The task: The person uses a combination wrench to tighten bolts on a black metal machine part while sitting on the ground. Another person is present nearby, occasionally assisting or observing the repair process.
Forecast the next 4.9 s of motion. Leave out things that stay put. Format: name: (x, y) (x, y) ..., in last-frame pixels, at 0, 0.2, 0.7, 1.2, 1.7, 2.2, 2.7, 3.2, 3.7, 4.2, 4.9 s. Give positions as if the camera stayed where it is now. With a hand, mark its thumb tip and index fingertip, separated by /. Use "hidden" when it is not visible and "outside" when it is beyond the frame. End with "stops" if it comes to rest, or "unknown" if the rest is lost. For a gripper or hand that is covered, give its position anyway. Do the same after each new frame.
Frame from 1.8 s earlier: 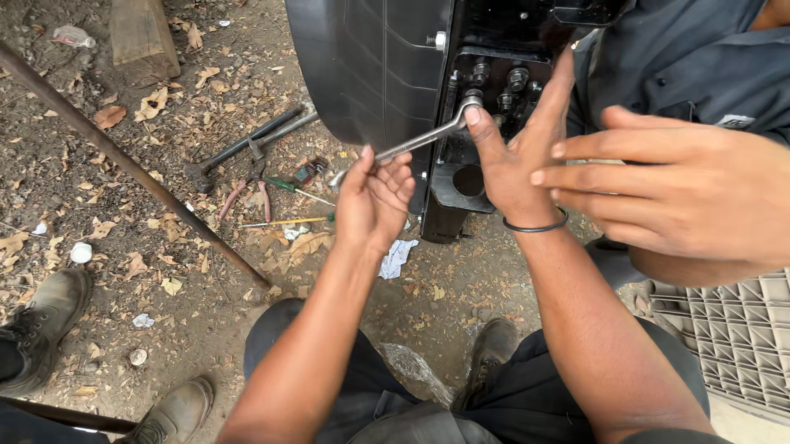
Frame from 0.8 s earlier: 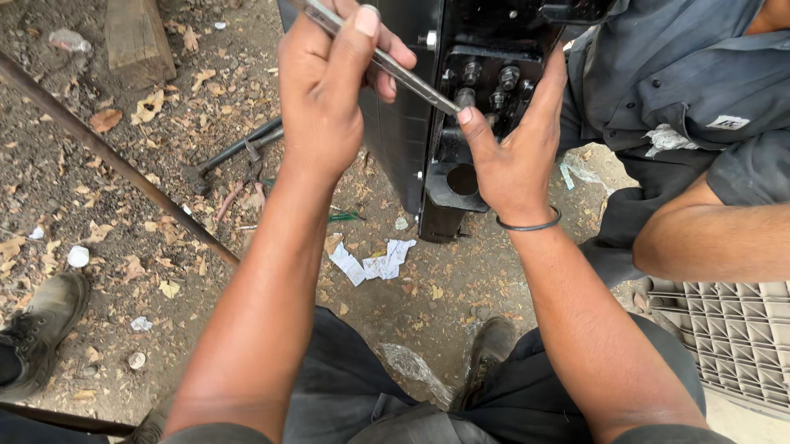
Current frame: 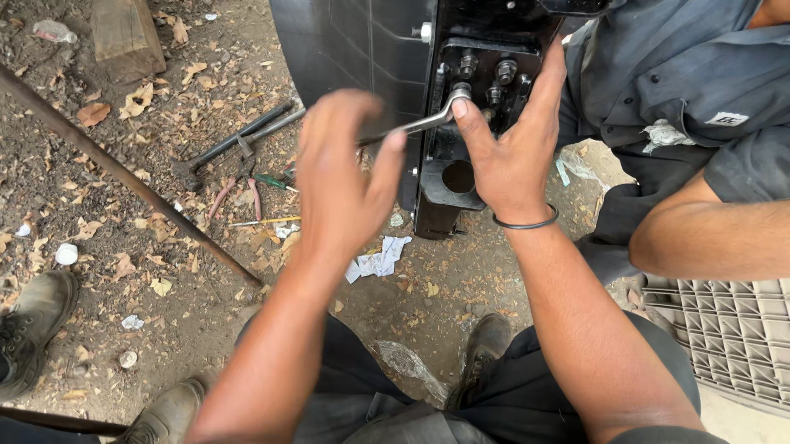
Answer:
silver offset ring wrench: (389, 134) (388, 149) (355, 39) (386, 138) (323, 39) (390, 141) (338, 39) (325, 80) (399, 152) (329, 71) (338, 101)
left hand: (394, 128)/(374, 137) (433, 125)/(401, 138) (419, 98)/(401, 91) (440, 128)/(405, 142) (431, 94)/(416, 93) (448, 125)/(426, 141) (450, 111)/(420, 95) (451, 116)/(415, 107) (444, 135)/(422, 150) (439, 116)/(395, 106) (440, 125)/(396, 117)

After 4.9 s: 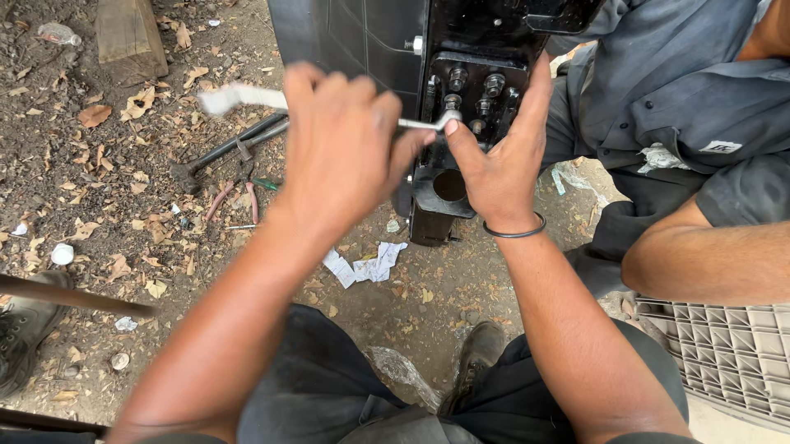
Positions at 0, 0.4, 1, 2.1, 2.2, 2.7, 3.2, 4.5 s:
silver offset ring wrench: (331, 109) (328, 88) (322, 100) (317, 63) (342, 114) (369, 157) (315, 53) (314, 57)
left hand: (430, 133)/(387, 125) (424, 124)/(387, 111) (421, 128)/(372, 114) (395, 105)/(379, 116) (409, 128)/(383, 123) (422, 151)/(390, 161) (414, 102)/(389, 101) (395, 95)/(375, 99)

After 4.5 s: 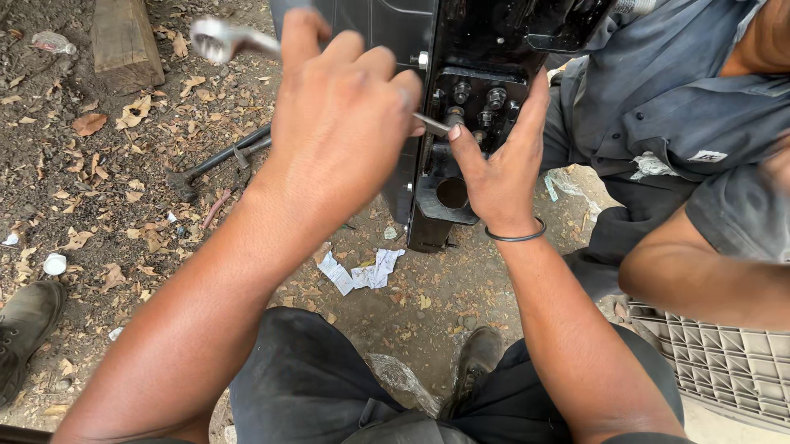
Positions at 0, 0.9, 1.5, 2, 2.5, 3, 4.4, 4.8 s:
silver offset ring wrench: (327, 74) (334, 89) (370, 160) (383, 165) (337, 122) (399, 183) stops
left hand: (404, 110)/(384, 113) (405, 133)/(370, 114) (419, 164)/(368, 177) (417, 150)/(387, 172) (403, 144)/(351, 125) (426, 170)/(407, 203) (423, 168)/(408, 173) (422, 176)/(409, 178)

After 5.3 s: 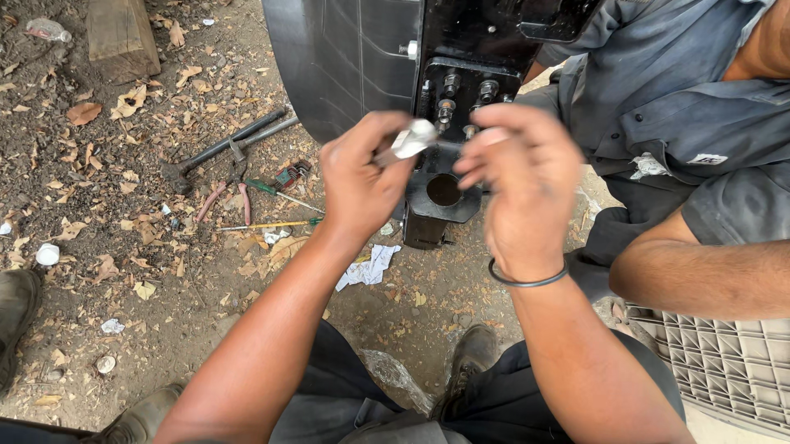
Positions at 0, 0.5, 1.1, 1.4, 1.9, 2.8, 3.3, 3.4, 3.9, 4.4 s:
silver offset ring wrench: (385, 155) (428, 150) (436, 155) (434, 153) (440, 151) (442, 155) (443, 160) (447, 157) (444, 159) (451, 162)
left hand: (408, 146)/(406, 132) (447, 133)/(452, 103) (450, 132)/(440, 112) (456, 124)/(436, 117) (447, 131)/(439, 123) (442, 137)/(443, 102) (452, 122)/(442, 101) (448, 123)/(438, 108) (450, 124)/(440, 103) (449, 122)/(438, 101)
right hand: (497, 134)/(487, 121) (489, 145)/(458, 131) (497, 139)/(475, 141) (494, 145)/(454, 125) (492, 142)/(478, 138) (495, 131)/(450, 118) (501, 127)/(451, 117) (503, 133)/(467, 130) (504, 130)/(444, 122) (502, 131)/(474, 135)

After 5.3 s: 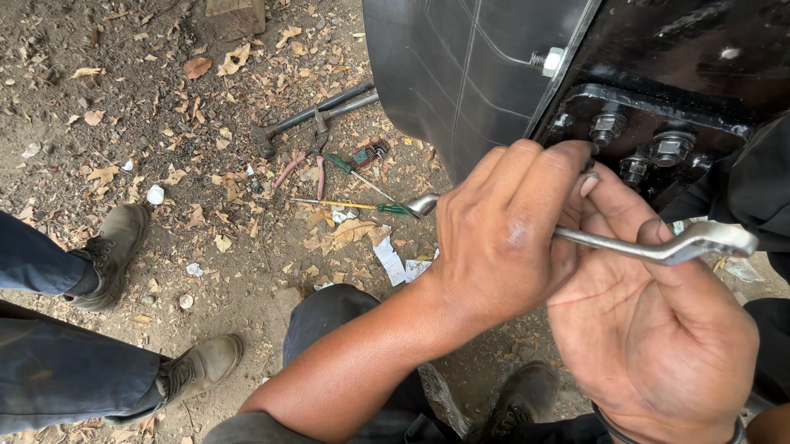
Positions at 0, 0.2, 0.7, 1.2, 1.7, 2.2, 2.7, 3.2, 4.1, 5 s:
silver offset ring wrench: (578, 237) (575, 234) (567, 237) (568, 242) (569, 244) (567, 233) (567, 234) (565, 231) (563, 245) (549, 254)
dark metal flange nut: (588, 164) (585, 164) (579, 166) (581, 168) (580, 168) (579, 168) (578, 168) (578, 165) (580, 191) (683, 238)
left hand: (591, 177)/(578, 155) (590, 177)/(572, 158) (592, 179)/(573, 151) (595, 187)/(578, 162) (589, 188)/(578, 161) (594, 179)/(578, 158) (591, 181)/(571, 159) (595, 177)/(576, 157) (603, 201)/(570, 195) (602, 205)/(580, 200)
right hand: (668, 221)/(575, 186) (663, 238)/(584, 181) (669, 250)/(588, 185) (679, 226)/(630, 221) (668, 228)/(609, 228) (657, 233)/(574, 183) (664, 256)/(579, 188) (668, 272)/(593, 201) (658, 252)/(593, 180) (713, 261)/(712, 239)

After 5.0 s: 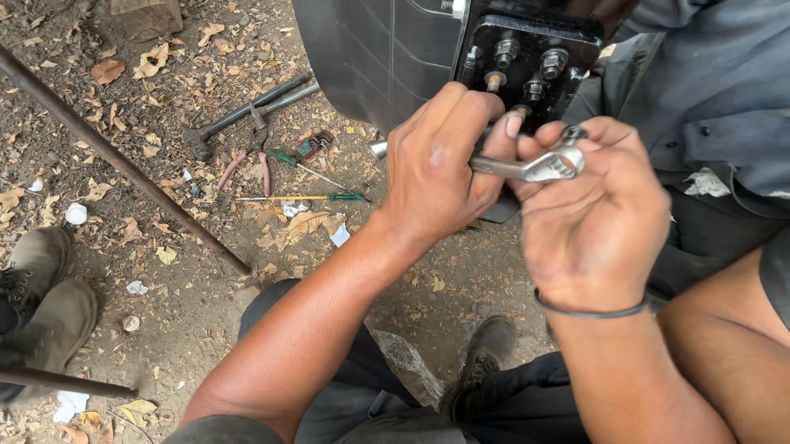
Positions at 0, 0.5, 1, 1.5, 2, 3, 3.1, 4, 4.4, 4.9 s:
silver offset ring wrench: (479, 163) (462, 172) (434, 237) (424, 240) (430, 235) (382, 86) (391, 53) (407, 118) (418, 123) (430, 129)
dark metal flange nut: (573, 134) (603, 126) hidden hidden hidden hidden hidden hidden hidden hidden
left hand: (512, 113)/(495, 112) (487, 157)/(475, 145) (475, 209)/(472, 192) (452, 207)/(461, 184) (467, 203)/(471, 187) (492, 117)/(472, 108) (494, 99)/(478, 92) (479, 125)/(429, 129) (527, 52)/(511, 45) (478, 119)/(438, 132)
right hand: (595, 148)/(591, 130) (633, 129)/(619, 104) (558, 217)/(529, 215) outside outside (540, 106)/(622, 62) (534, 107)/(603, 60) stops

